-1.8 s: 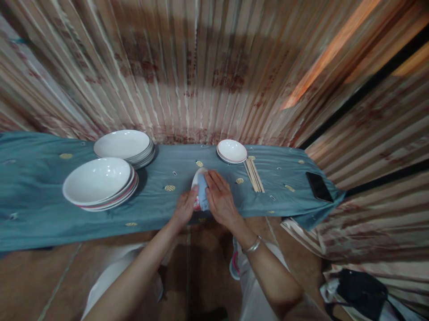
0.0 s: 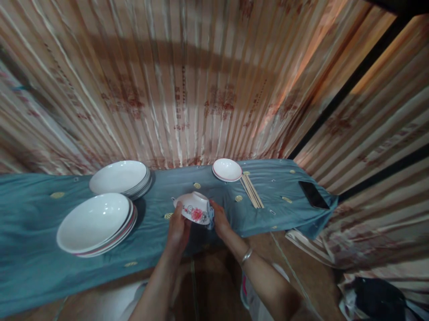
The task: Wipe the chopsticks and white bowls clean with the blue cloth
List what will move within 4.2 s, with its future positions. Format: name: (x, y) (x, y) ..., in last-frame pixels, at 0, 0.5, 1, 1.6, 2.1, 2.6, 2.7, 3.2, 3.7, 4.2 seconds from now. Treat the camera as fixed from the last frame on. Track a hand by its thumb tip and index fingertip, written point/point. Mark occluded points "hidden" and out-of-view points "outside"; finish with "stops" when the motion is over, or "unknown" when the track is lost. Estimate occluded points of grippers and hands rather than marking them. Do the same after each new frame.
white floral bowl: (193, 208) (190, 201) (195, 201) (202, 200) (213, 196) (227, 176) (230, 171) (230, 166) (228, 167) (228, 169)
blue cloth: (210, 215) (203, 211) (209, 212) (221, 212) (230, 220) (240, 201) (241, 195) (238, 188) (236, 187) (228, 188)
left hand: (183, 201)/(189, 200) (187, 200)/(193, 201) (194, 201)/(198, 204) (211, 201)/(212, 213) (215, 206)/(211, 191) (216, 188)/(211, 177) (218, 181)/(215, 170) (218, 171)/(217, 164) unknown
right hand: (210, 199)/(204, 202) (198, 220)/(207, 197) (207, 220)/(210, 198) (219, 214)/(219, 212) (227, 206)/(229, 215) (238, 187)/(235, 195) (239, 182)/(236, 188) (239, 174)/(235, 178) (237, 175)/(233, 178) (228, 177)/(224, 183)

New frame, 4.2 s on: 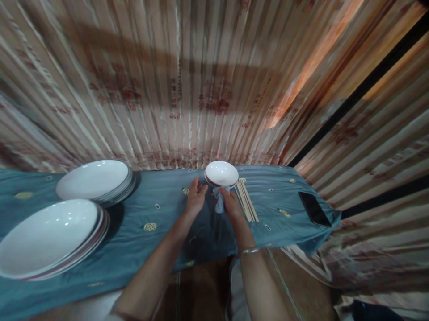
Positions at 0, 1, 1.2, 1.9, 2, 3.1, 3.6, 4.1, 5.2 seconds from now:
white floral bowl: (48, 238) (48, 238) (59, 236) (46, 236) (45, 231) (191, 226) (191, 223) (197, 217) (196, 223)
blue cloth: (219, 199) (121, 225) (114, 225) (108, 233) (108, 230) (188, 217) (188, 219) (178, 215) (200, 220)
left hand: (206, 185)/(201, 177) (16, 257)/outside (6, 258)/outside (7, 263)/outside (7, 262)/outside (175, 222)/(171, 210) (172, 218)/(174, 209) (174, 219)/(177, 210) (180, 222)/(183, 210)
right hand: (220, 186)/(216, 192) (116, 227)/(110, 220) (105, 229)/(102, 219) (96, 230)/(97, 218) (97, 227)/(99, 213) (198, 217)/(195, 204) (195, 230)/(190, 234) (181, 231)/(172, 217) (203, 231)/(196, 232)

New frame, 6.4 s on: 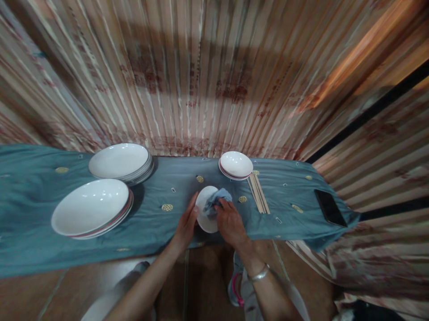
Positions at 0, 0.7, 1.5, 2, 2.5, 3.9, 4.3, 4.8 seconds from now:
blue cloth: (217, 201) (203, 227) (206, 198) (222, 200) (226, 206) (221, 199) (216, 225) (206, 226)
left hand: (198, 205)/(198, 195) (194, 203)/(196, 193) (206, 210)/(205, 196) (206, 209)/(205, 195) (203, 207)/(202, 194) stops
right hand: (218, 213)/(213, 209) (207, 233)/(200, 221) (211, 201)/(207, 190) (226, 196)/(221, 196) (229, 207)/(226, 196) (218, 211)/(213, 199) (218, 227)/(211, 219) (203, 219)/(202, 208)

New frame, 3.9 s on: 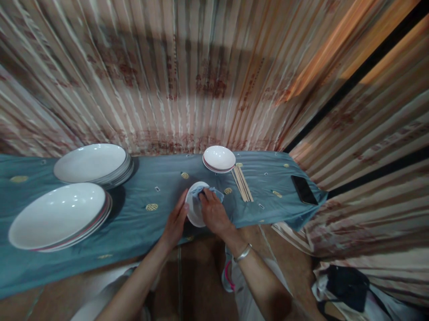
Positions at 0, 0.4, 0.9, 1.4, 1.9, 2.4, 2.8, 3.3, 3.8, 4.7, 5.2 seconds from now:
blue cloth: (206, 193) (203, 218) (192, 220) (196, 202) (202, 229) (194, 204) (198, 199) (210, 215) (205, 196) (195, 229) (194, 213)
left hand: (188, 203)/(187, 192) (187, 203)/(187, 192) (186, 203)/(187, 192) (189, 207)/(188, 193) (188, 205)/(187, 193) (190, 207)/(189, 193) (191, 211)/(188, 195) (192, 212)/(186, 197) (194, 212)/(188, 196) (189, 210)/(187, 196) (197, 219)/(187, 198)
right hand: (204, 206)/(198, 195) (205, 221)/(198, 213) (188, 214)/(187, 204) (199, 201)/(193, 196) (200, 220)/(190, 216) (196, 202)/(192, 190) (204, 190)/(201, 182) (216, 202)/(216, 199) (209, 203)/(203, 202) (192, 225)/(188, 213) (199, 212)/(191, 198)

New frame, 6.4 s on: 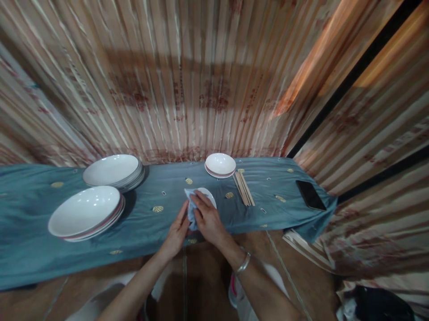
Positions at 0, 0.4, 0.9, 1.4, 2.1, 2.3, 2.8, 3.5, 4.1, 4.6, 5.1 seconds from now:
white floral bowl: (204, 202) (200, 212) (200, 212) (201, 209) (200, 209) (200, 209) (202, 207) (204, 204) (205, 202) (205, 201) (204, 207)
blue cloth: (192, 207) (200, 198) (211, 209) (207, 225) (205, 208) (209, 221) (193, 228) (196, 206) (204, 221) (200, 227) (202, 206)
left hand: (192, 215)/(188, 201) (193, 217)/(188, 202) (192, 218)/(188, 204) (193, 214)/(187, 201) (193, 215)/(188, 201) (193, 214)/(189, 200) (192, 211)/(190, 198) (200, 211)/(194, 195) (198, 205)/(194, 194) stops
right hand: (195, 210)/(189, 196) (203, 193)/(198, 186) (217, 207)/(214, 206) (210, 222)/(204, 222) (205, 211)/(199, 202) (210, 219)/(204, 212) (199, 225)/(190, 217) (203, 203)/(196, 194) (208, 216)/(201, 214) (199, 214)/(192, 208) (206, 195)/(202, 192)

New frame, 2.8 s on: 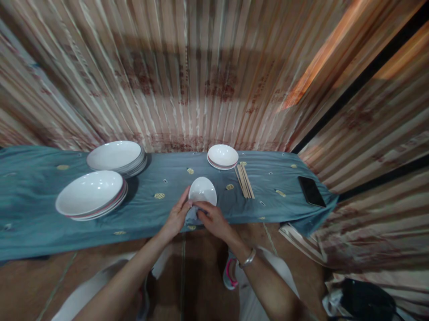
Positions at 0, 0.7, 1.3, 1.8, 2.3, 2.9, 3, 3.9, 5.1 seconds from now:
white floral bowl: (202, 195) (205, 193) (205, 191) (206, 191) (204, 196) (206, 195) (206, 195) (201, 195) (191, 189)
blue cloth: (192, 215) (196, 195) (204, 209) (199, 214) (203, 195) (205, 206) (204, 208) (211, 192) (225, 183)
left hand: (192, 199)/(190, 186) (200, 199)/(194, 184) (199, 193)/(195, 183) (198, 194)/(195, 183) (199, 195)/(197, 184) (198, 197)/(196, 185) (198, 197)/(196, 185) (190, 193)/(189, 183) (191, 201)/(196, 201)
right hand: (199, 212)/(190, 204) (203, 192)/(197, 183) (208, 204)/(201, 202) (199, 202)/(193, 196) (206, 185)/(203, 182) (210, 203)/(205, 201) (208, 205)/(202, 201) (212, 185)/(208, 187) (227, 178)/(225, 176)

